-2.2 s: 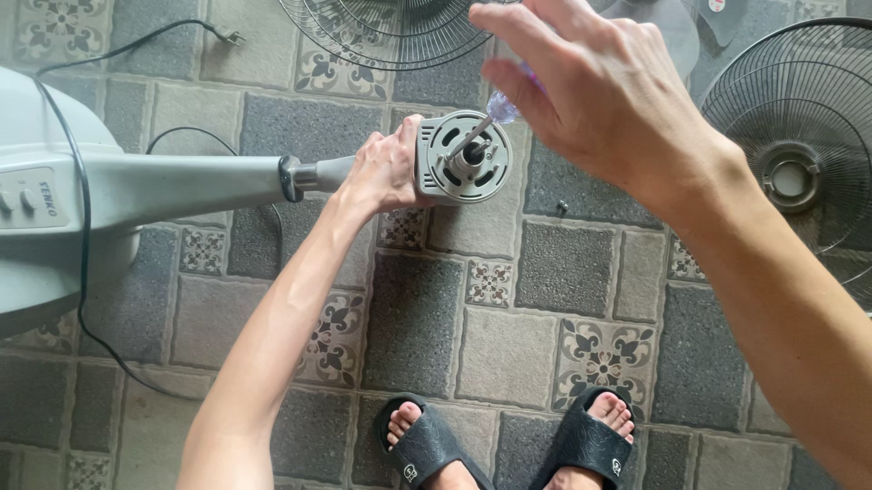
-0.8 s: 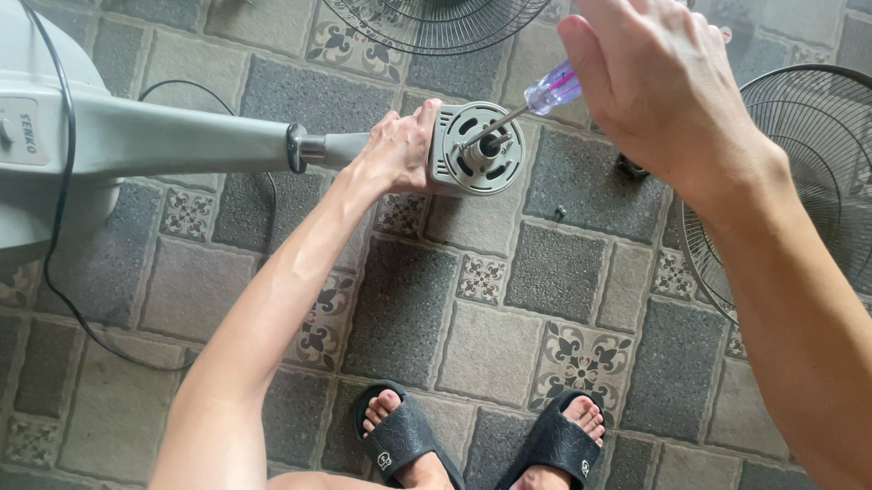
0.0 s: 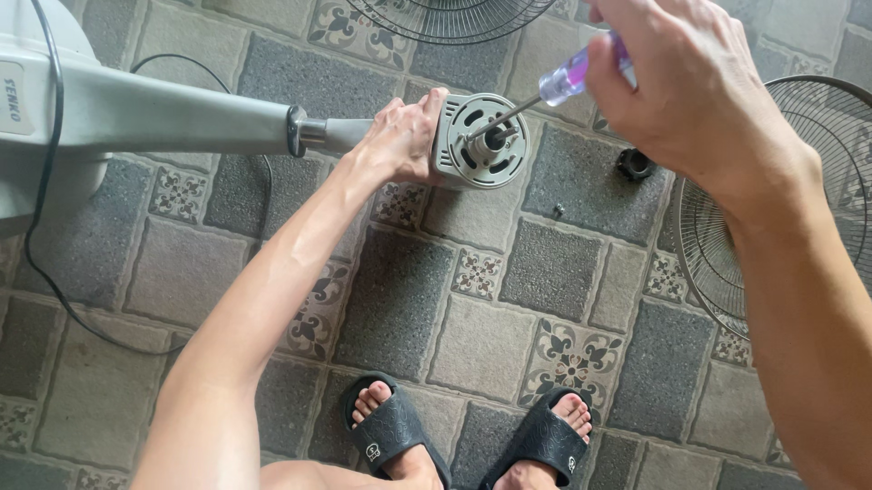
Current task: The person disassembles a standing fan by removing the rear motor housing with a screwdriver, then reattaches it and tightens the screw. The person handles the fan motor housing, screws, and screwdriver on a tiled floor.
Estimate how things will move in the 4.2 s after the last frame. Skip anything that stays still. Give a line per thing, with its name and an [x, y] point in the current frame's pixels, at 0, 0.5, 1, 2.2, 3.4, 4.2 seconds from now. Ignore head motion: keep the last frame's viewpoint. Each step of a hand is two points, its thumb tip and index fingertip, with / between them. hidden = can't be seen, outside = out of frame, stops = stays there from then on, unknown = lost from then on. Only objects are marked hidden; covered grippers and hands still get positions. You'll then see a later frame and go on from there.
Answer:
purple-handled screwdriver: [552, 90] [544, 88] [541, 93] [542, 90] [556, 105] [779, 122]
left hand: [420, 166]/[436, 100] [416, 156]/[434, 103] [426, 166]/[438, 101] [415, 159]/[437, 103] [461, 149]/[464, 126] [492, 177]/[493, 181]
right hand: [595, 40]/[602, 25] [583, 21]/[590, 24] [568, 32]/[585, 27] [572, 34]/[592, 39] [591, 41]/[576, 16] [804, 119]/[779, 134]

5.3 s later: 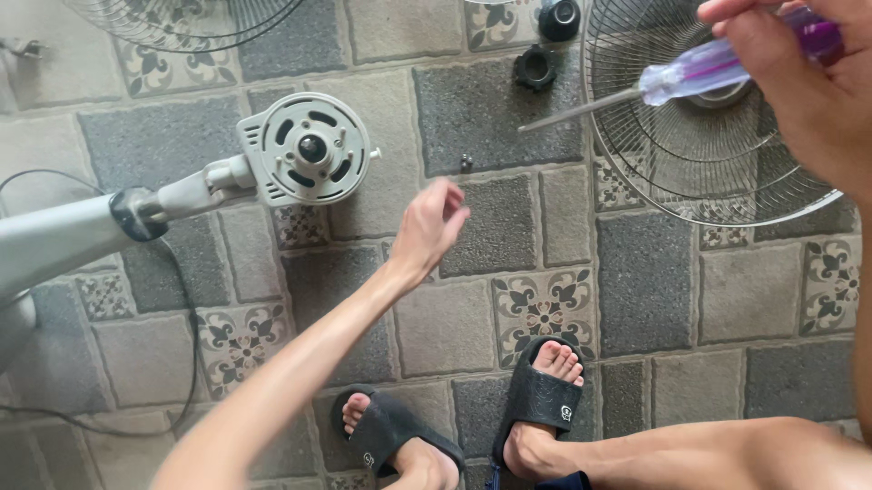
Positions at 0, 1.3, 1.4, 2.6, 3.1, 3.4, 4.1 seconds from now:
purple-handled screwdriver: [657, 86] [314, 121] [314, 118] [285, 135] [291, 129] [270, 141] [263, 141]
left hand: [464, 211]/[458, 200] [285, 181]/[267, 85] [284, 181]/[268, 85] [278, 178]/[265, 70] [278, 167]/[253, 67] [277, 170]/[263, 90] [275, 170]/[264, 90]
right hand: [737, 27]/[711, 26] [320, 50]/[328, 54] [320, 50]/[329, 53] [274, 84]/[283, 70] [269, 71]/[293, 37] [263, 125]/[249, 71] [268, 108]/[225, 70]

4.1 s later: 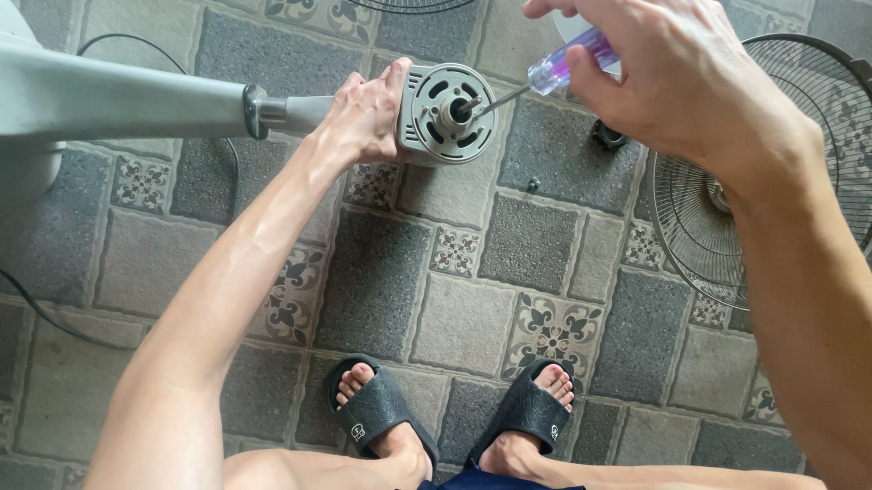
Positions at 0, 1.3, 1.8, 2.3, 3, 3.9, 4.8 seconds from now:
right hand: [576, 52]/[552, 16] [565, 25]/[581, 22] [562, 40]/[550, 1] [583, 50]/[547, 18] [569, 25]/[586, 18] [576, 40]/[548, 8] [573, 14]/[591, 18]

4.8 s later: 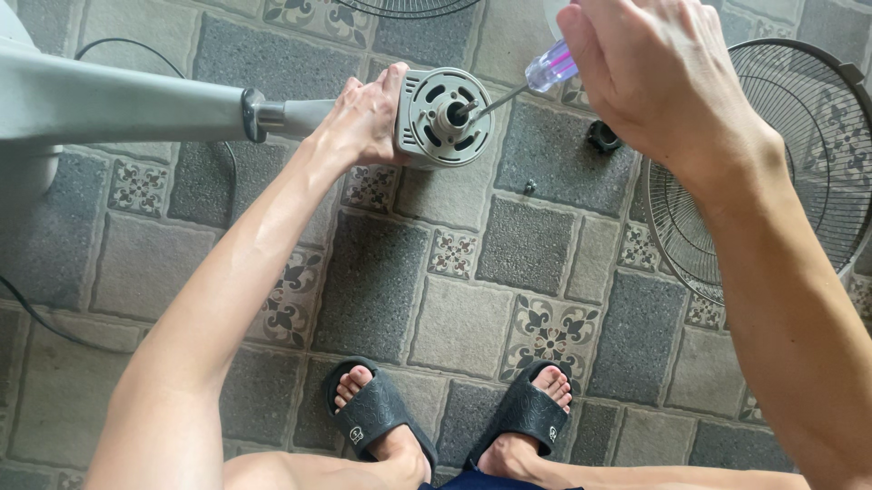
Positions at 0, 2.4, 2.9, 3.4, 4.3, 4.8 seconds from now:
left hand: [384, 148]/[398, 72] [379, 141]/[397, 74] [378, 143]/[397, 74] [375, 144]/[397, 73] [372, 146]/[394, 75] [367, 142]/[392, 74]
right hand: [570, 20]/[586, 24] [579, 21]/[586, 18] [566, 39]/[585, 21] [560, 31]/[580, 11] [581, 48]/[588, 24] [574, 49]/[582, 26]

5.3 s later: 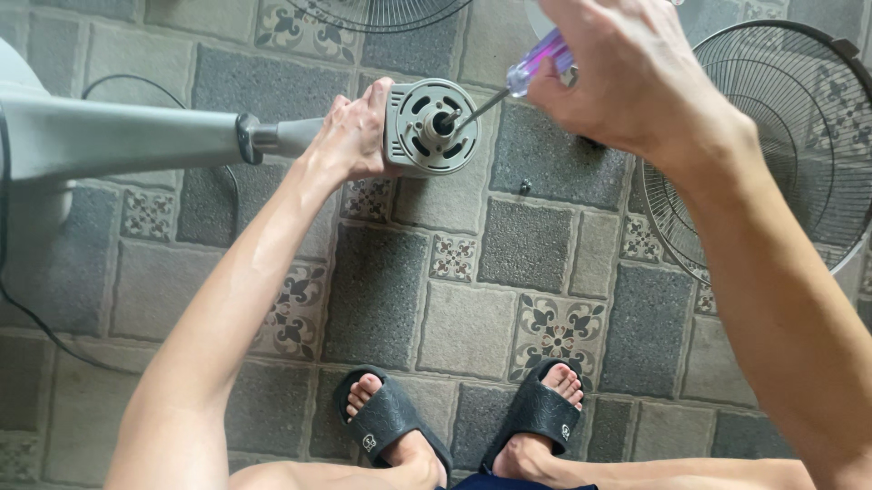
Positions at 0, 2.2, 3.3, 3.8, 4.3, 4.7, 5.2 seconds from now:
purple-handled screwdriver: [519, 80] hidden [531, 96] [623, 127] [681, 146] [621, 186] [569, 187]
small metal screw: [455, 132] hidden hidden [527, 91] [535, 181] [483, 196] hidden
left hand: [373, 155]/[385, 88] [437, 138]/[438, 132] [436, 141]/[434, 135] [511, 98]/[510, 92] [528, 182]/[528, 178] [481, 200]/[478, 195] [485, 198]/[484, 194]

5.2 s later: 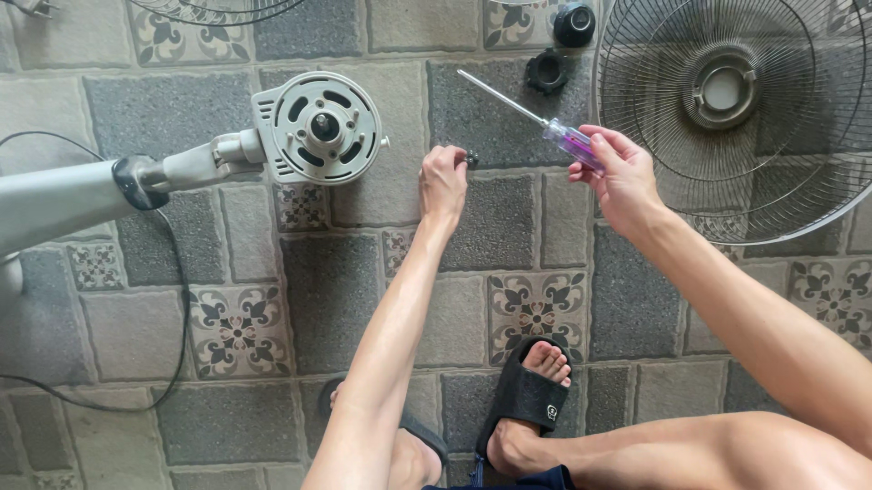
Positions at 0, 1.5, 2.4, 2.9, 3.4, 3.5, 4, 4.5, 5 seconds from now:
purple-handled screwdriver: [556, 132] hidden [538, 177] stops
left hand: [462, 161]/[461, 156] [355, 175]/[267, 88] [341, 166]/[286, 97] [276, 143]/[277, 151] [277, 148]/[303, 171] [277, 150]/[301, 172] [263, 144]/[277, 172] [302, 46]/[296, 92] [284, 51]/[296, 84]
right hand: [595, 135]/[580, 129] [398, 137]/[383, 104] [385, 91]/[398, 94] [362, 54]/[378, 70] [355, 50]/[364, 69] [353, 51]/[362, 70] [361, 52]/[371, 73] [375, 131]/[401, 145] [367, 138]/[396, 143]

